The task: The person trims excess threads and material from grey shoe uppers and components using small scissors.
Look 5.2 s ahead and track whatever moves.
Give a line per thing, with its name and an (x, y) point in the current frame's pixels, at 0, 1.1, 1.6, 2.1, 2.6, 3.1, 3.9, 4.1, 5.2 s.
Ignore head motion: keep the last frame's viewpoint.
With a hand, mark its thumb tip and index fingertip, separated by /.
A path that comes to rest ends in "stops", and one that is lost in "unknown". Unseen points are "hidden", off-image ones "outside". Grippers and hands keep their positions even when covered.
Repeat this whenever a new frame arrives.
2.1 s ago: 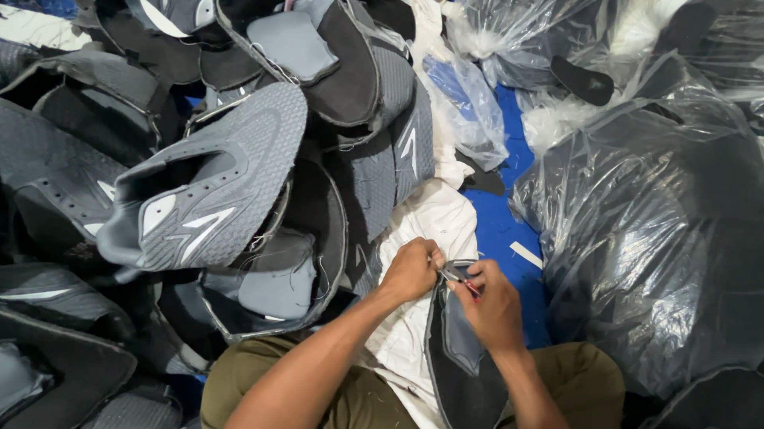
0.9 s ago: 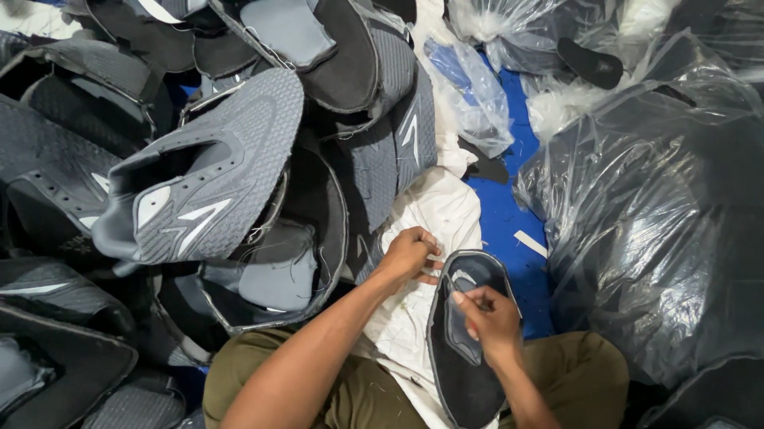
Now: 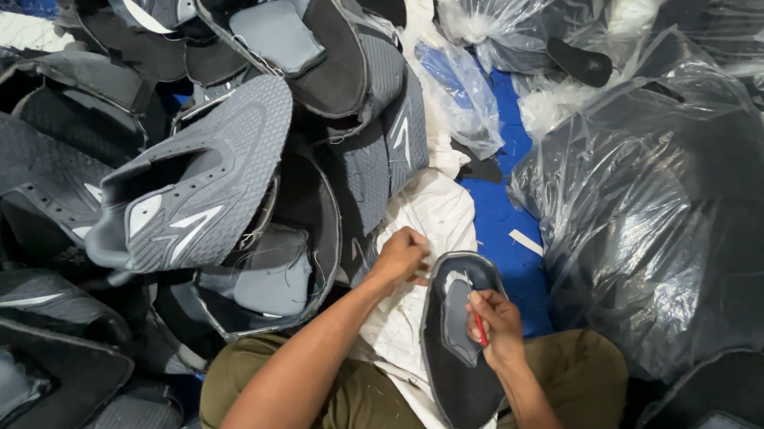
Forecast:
small red-handled scissors: (480, 324) (594, 353) (707, 425) outside outside outside outside outside (511, 273)
grey shoe upper: (463, 338) (510, 319) (578, 383) (677, 361) (662, 347) (670, 360) outside outside hidden
left hand: (422, 247)/(424, 245) (395, 217)/(415, 234) (527, 371)/(535, 354) (629, 375)/(640, 364) (636, 383)/(642, 378) (658, 381)/(665, 390) outside outside (369, 165)/(361, 172)
right hand: (475, 296)/(473, 304) (577, 322)/(574, 314) outside/(684, 412) outside outside outside outside outside (494, 265)/(488, 268)

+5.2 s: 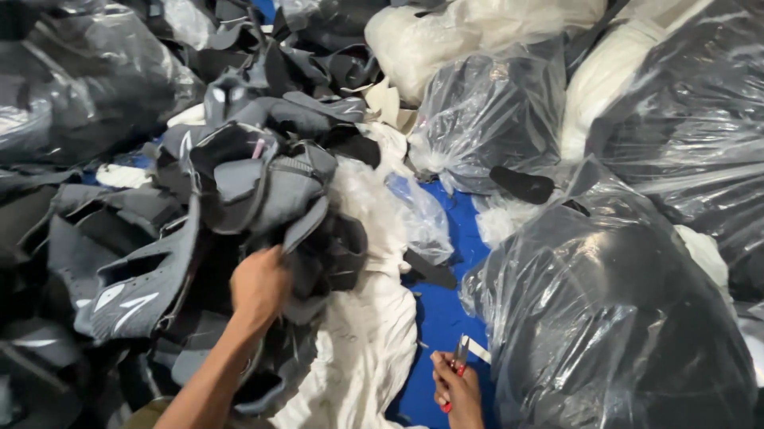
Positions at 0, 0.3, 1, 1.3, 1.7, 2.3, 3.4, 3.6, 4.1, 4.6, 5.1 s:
small red-handled scissors: (457, 368) (462, 375) (475, 398) outside outside outside (450, 400) (451, 400) (459, 395) (448, 401) (450, 398)
grey shoe upper: (301, 256) (324, 301) outside outside outside outside outside (436, 428) (442, 428) (441, 428) outside
grey shoe upper: (334, 248) (352, 264) (397, 307) (448, 330) stops
right hand: (438, 359)/(436, 361) (451, 381)/(445, 380) (446, 410)/(447, 383) outside/(440, 424) outside/(447, 417) outside/(494, 408) (447, 412)/(454, 389) (451, 410)/(456, 393) (454, 408)/(464, 381) (449, 417)/(454, 391) (440, 413)/(448, 393)

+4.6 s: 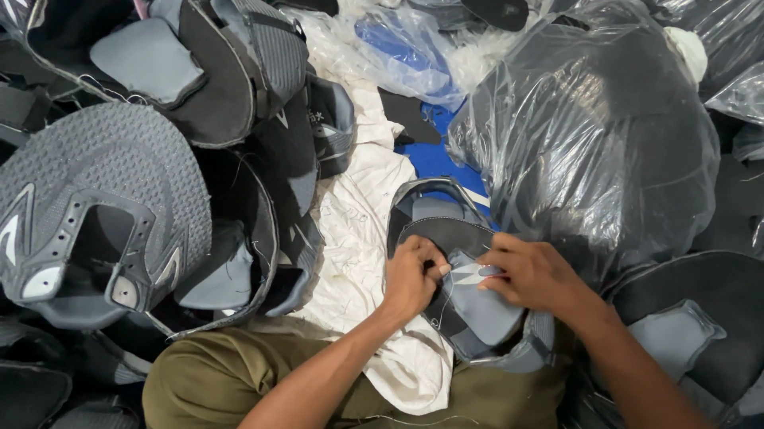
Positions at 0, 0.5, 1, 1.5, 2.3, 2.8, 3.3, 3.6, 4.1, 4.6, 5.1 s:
small red-handled scissors: (480, 273) (477, 270) (516, 250) (538, 230) (513, 308) (485, 301) (495, 312) (489, 315) (473, 305) (532, 316) (513, 296)
grey shoe upper: (475, 298) (479, 300) (485, 293) (458, 233) (477, 305) (468, 311) (466, 314) (464, 321) (463, 319) (462, 291) (465, 301)
left hand: (446, 268)/(441, 264) (451, 269)/(445, 271) (429, 236)/(431, 240) (368, 207)/(415, 217) (466, 313)/(460, 274) (460, 293)/(476, 276) (431, 291)/(443, 265) (440, 309)/(436, 293) (438, 296)/(439, 293) (371, 201)/(315, 169) (468, 292)/(464, 285)
right hand: (484, 287)/(484, 263) (470, 285)/(474, 265) (503, 265)/(516, 239) (541, 216)/(523, 196) (512, 326)/(515, 303) (486, 307)/(497, 298) (487, 320)/(499, 301) (481, 325)/(492, 306) (464, 312)/(475, 298) (510, 319)/(528, 300) (508, 304)/(518, 285)

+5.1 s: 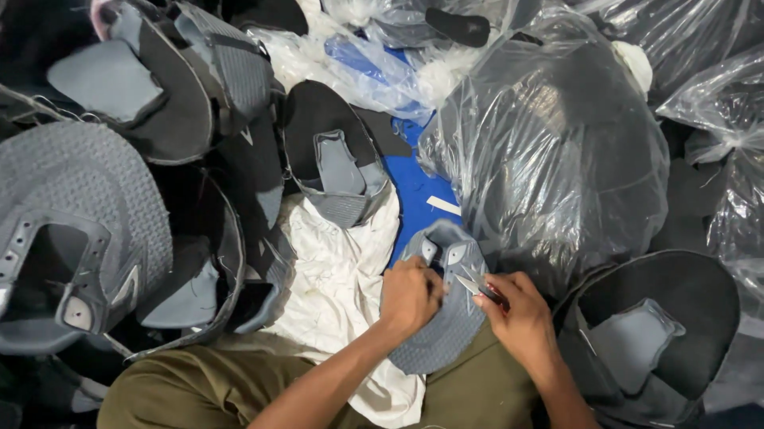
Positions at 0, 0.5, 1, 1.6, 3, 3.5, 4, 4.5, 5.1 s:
small red-handled scissors: (483, 290) (466, 282) (498, 270) (531, 281) (623, 325) (628, 386) (668, 378) (654, 366) (727, 381)
grey shoe upper: (438, 298) (436, 296) (437, 292) (461, 270) (511, 293) (589, 266) (586, 333) (551, 344) (586, 350)
left hand: (440, 288)/(437, 282) (442, 279)/(438, 282) (374, 250)/(346, 222) (426, 265)/(430, 243) (540, 424)/(533, 396) (449, 328)/(450, 329) (512, 317)/(509, 290) (508, 340)/(501, 319) (526, 336)/(508, 293)
right hand: (479, 297)/(488, 278) (465, 291)/(473, 271) (481, 272)/(489, 254) (512, 285)/(528, 265) (593, 348)/(573, 297) (607, 397)/(603, 360) (610, 376)/(610, 344) (618, 345)/(624, 333) (683, 359)/(670, 361)

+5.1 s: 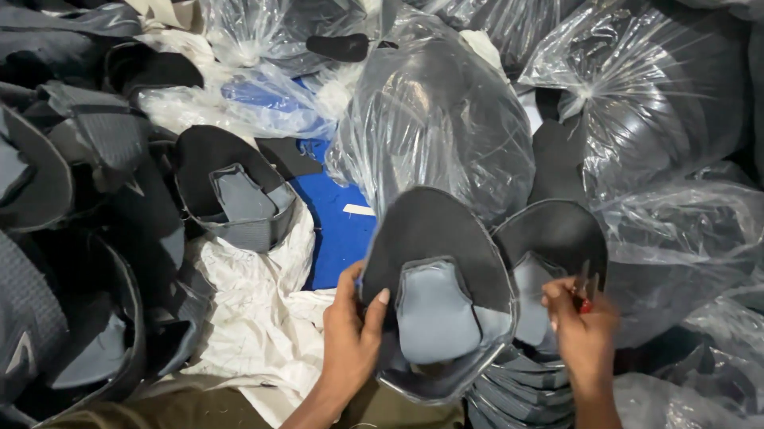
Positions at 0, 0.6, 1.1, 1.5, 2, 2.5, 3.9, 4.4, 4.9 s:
small red-handled scissors: (585, 294) (533, 298) (549, 331) (502, 299) (498, 304) (480, 377) (595, 415) (579, 394) (598, 394)
grey shoe upper: (438, 294) (432, 284) (435, 288) (430, 287) (430, 287) (439, 270) (536, 286) (550, 280) (564, 249)
stack of nested grey shoe uppers: (531, 352) (531, 352) (531, 352) (531, 352) (531, 352) (531, 352) (515, 353) (521, 347) (526, 322)
left hand: (384, 296)/(367, 263) (500, 316)/(502, 300) (483, 293)/(479, 293) (481, 294)/(477, 295) (481, 295)/(476, 298) (374, 259)/(377, 253) (516, 398)/(523, 354) (509, 411)/(529, 350) (512, 362)/(545, 328)
right hand: (549, 286)/(543, 292) (518, 291)/(520, 297) (530, 323)/(539, 310) (502, 318)/(532, 313) (494, 319)/(521, 311) (495, 362)/(486, 342) (560, 412)/(568, 406) (558, 405)/(552, 405) (577, 414)/(572, 403)

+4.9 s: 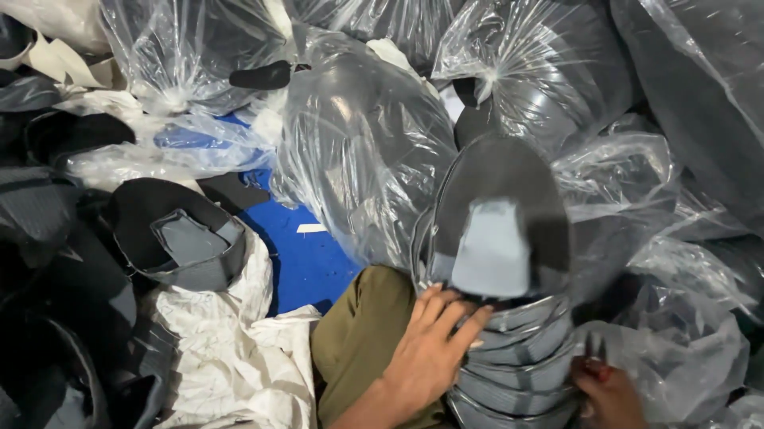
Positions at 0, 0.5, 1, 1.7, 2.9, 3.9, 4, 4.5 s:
small red-handled scissors: (594, 360) (549, 216) (495, 237) (497, 179) (423, 231) hidden hidden hidden
grey shoe upper: (499, 229) (592, 45) (492, 81) (474, 93) (332, 65) outside outside hidden
stack of nested grey shoe uppers: (501, 304) (542, 117) (469, 154) (446, 170) (336, 176) (12, 328) (13, 334) hidden
left hand: (470, 348)/(491, 309) (505, 174)/(535, 152) (458, 182)/(460, 169) (405, 267)/(366, 240) (322, 328)/(309, 272) outside outside unknown
right hand: (577, 384)/(572, 374) (530, 208)/(533, 208) (479, 223)/(481, 227) (451, 192)/(458, 154) (358, 258)/(341, 196) unknown

